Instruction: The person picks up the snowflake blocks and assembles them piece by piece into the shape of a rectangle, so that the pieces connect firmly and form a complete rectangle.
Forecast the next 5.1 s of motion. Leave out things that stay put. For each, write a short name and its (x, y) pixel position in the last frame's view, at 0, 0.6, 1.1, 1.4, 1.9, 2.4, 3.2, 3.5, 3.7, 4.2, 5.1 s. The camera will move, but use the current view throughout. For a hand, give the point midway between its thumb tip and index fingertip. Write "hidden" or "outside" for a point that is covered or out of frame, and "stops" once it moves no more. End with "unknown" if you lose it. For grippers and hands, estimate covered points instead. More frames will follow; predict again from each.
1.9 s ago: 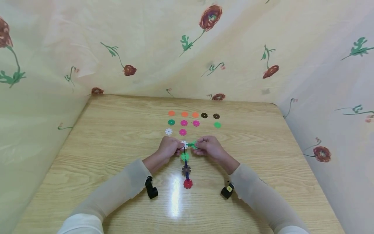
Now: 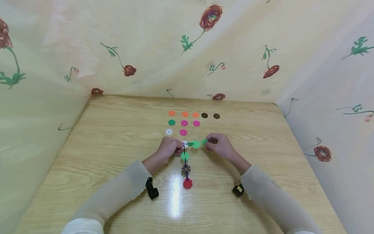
brown snowflake block: (216, 116) (216, 116) (216, 116) (216, 116) (216, 116) (212, 123) (209, 142) stops
right hand: (210, 144) (207, 148) (206, 147) (210, 142) (223, 118) (220, 124) (215, 141) stops

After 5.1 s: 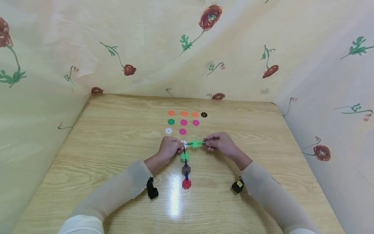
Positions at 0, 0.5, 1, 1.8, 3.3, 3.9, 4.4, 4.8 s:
multicolored snowflake block assembly: (185, 159) (189, 163) (191, 171) (189, 168) stops
light green snowflake block: (201, 143) (189, 139) (179, 152) (176, 150) stops
brown snowflake block: (206, 142) (191, 135) (178, 146) stops
pink snowflake block: (183, 131) (183, 131) (183, 131) (182, 135) (185, 143) stops
left hand: (190, 145) (186, 160) (179, 152) (181, 144) stops
right hand: (211, 141) (197, 133) (184, 143) (189, 136) (190, 145) (188, 145) (187, 145) (198, 127)

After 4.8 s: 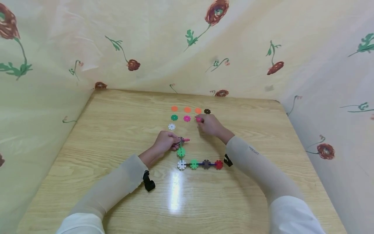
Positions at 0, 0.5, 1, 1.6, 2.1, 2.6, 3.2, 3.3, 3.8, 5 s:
pink snowflake block: (199, 120) (201, 125) (195, 139) (193, 141) stops
pink snowflake block: (187, 118) (187, 118) (187, 118) (187, 118) (187, 118) (187, 118) (187, 118) (187, 118) (188, 122) (200, 139)
right hand: (202, 123) (206, 128) (200, 140) (199, 142) (197, 143) (198, 143) (202, 125) (199, 121) (194, 122) (206, 143)

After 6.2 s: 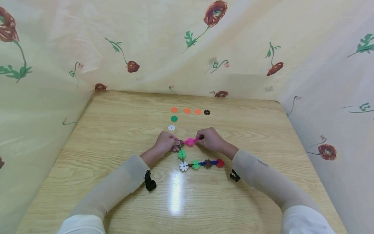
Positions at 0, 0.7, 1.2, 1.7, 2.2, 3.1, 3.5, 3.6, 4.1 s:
orange snowflake block: (198, 112) (198, 112) (197, 111) (196, 115) (204, 137) (202, 139) stops
right hand: (202, 143) (208, 131) (205, 111) (203, 117) (210, 136) (207, 137) stops

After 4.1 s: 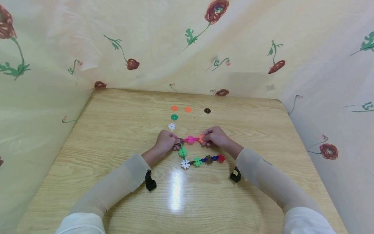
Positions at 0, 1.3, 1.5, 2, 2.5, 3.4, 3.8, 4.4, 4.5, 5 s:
dark brown snowflake block: (207, 110) (207, 110) (207, 110) (207, 110) (208, 129) (208, 135) stops
right hand: (208, 138) (207, 136) (210, 130) (213, 111) (214, 128) (213, 137) (211, 137) (212, 132) (210, 125) (193, 111)

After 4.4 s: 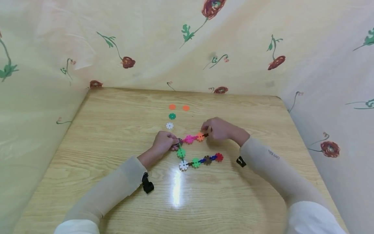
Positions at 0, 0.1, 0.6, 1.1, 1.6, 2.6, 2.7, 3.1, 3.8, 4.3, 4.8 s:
light green snowflake block: (180, 146) (180, 146) (180, 147) (180, 147) (181, 147) hidden hidden hidden hidden hidden (178, 161)
brown snowflake block: (179, 142) (179, 142) (180, 142) (180, 142) (180, 142) hidden hidden hidden hidden hidden (174, 157)
orange snowflake block: (200, 136) (200, 137) (200, 137) (201, 137) (201, 137) (203, 137) (202, 138) (202, 137) (200, 138) (200, 137) (191, 142)
dark brown snowflake block: (206, 135) (206, 135) (205, 136) (207, 135) (208, 135) (208, 136) (208, 135) (207, 136) (205, 136) (204, 136) (191, 135)
orange snowflake block: (186, 108) (186, 108) (186, 108) (199, 114) (215, 133) (213, 134) (214, 134) (212, 135) (210, 135) (208, 135) (194, 132)
left hand: (184, 141) (184, 141) (184, 142) (185, 142) (185, 142) (208, 141) (209, 141) (210, 140) (208, 143) (208, 142) (197, 144)
right hand: (211, 131) (209, 124) (192, 109) (205, 114) (221, 131) (219, 132) (219, 131) (217, 132) (215, 133) (213, 132) (208, 120)

